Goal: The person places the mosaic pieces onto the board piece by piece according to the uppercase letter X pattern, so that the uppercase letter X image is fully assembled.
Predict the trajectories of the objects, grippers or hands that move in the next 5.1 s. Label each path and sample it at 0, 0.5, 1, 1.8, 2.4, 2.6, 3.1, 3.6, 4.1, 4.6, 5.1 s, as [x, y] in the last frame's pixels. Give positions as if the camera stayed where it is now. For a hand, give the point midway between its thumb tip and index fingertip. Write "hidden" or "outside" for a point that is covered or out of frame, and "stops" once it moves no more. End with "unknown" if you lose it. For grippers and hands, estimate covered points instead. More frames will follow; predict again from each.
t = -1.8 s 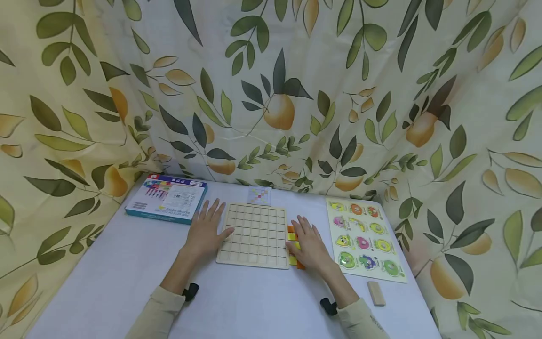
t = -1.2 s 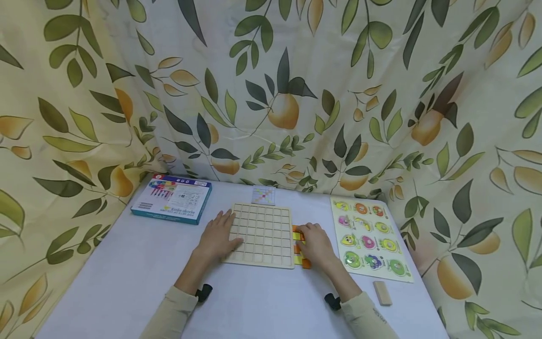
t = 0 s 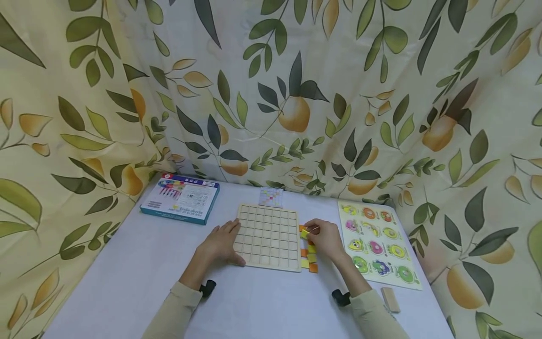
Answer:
yellow square tile: [305, 234] [292, 226] [276, 219] [255, 216] stops
right hand: [315, 231] [304, 222] [287, 215] [268, 210] [263, 211] [265, 211] [279, 211] [305, 219] [321, 242] [322, 246] [322, 236]

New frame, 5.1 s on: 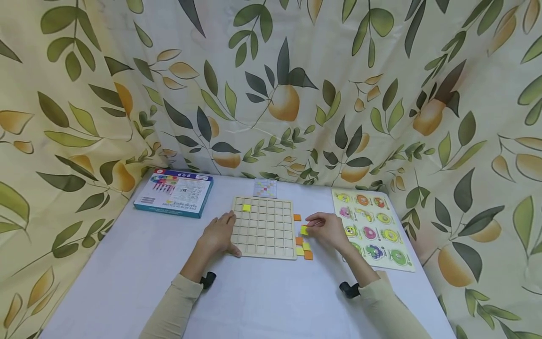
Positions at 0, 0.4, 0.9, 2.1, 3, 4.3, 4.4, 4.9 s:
yellow square tile: [304, 230] [289, 223] [272, 217] [254, 216] stops
right hand: [316, 225] [301, 217] [285, 211] [265, 211] [298, 217] [322, 227] stops

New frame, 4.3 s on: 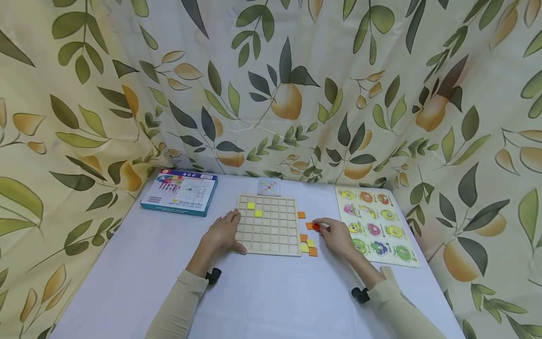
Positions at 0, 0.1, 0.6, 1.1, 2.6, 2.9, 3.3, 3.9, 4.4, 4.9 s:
red square tile: [316, 226] [316, 227] [314, 230] [305, 225] [271, 219] [269, 220] stops
right hand: [326, 224] [325, 226] [328, 227] [318, 221] [283, 214] [280, 214] [277, 216] [278, 216] [291, 216] [306, 226]

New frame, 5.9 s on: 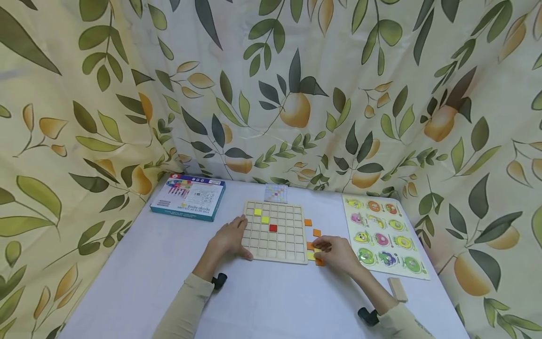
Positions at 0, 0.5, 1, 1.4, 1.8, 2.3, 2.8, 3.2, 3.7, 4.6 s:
yellow square tile: [317, 250] [318, 249] [314, 243] [302, 238] [292, 236] [282, 235] stops
right hand: [323, 250] [326, 247] [324, 236] [313, 231] [301, 228] [292, 230] [289, 232] [291, 234] [305, 234] [322, 254]

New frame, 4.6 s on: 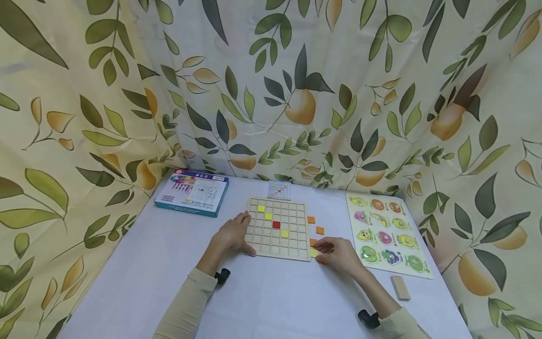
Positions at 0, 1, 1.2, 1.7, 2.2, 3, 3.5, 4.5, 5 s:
yellow square tile: [313, 252] [314, 248] [312, 246] [303, 244] [296, 242] stops
orange square tile: [322, 260] [322, 260] [322, 260] [322, 260] [322, 260] [322, 260] [322, 260] [321, 257] [315, 247]
right hand: [325, 252] [326, 246] [323, 244] [314, 239] [306, 238] [304, 240] [316, 245] [330, 257] [326, 247]

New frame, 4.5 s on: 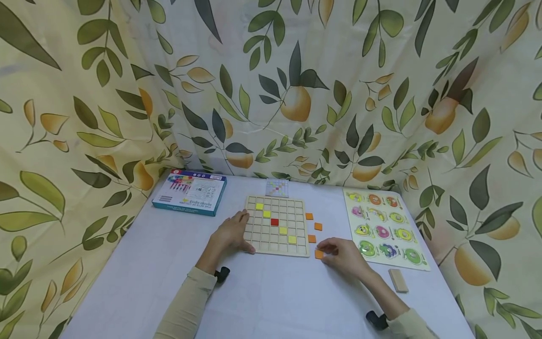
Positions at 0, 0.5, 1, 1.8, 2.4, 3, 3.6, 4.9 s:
orange square tile: [319, 253] [313, 243] [308, 237] [297, 216] [293, 210] stops
right hand: [328, 253] [324, 243] [319, 235] [307, 216] [303, 209] [302, 208] [307, 208] [330, 224]

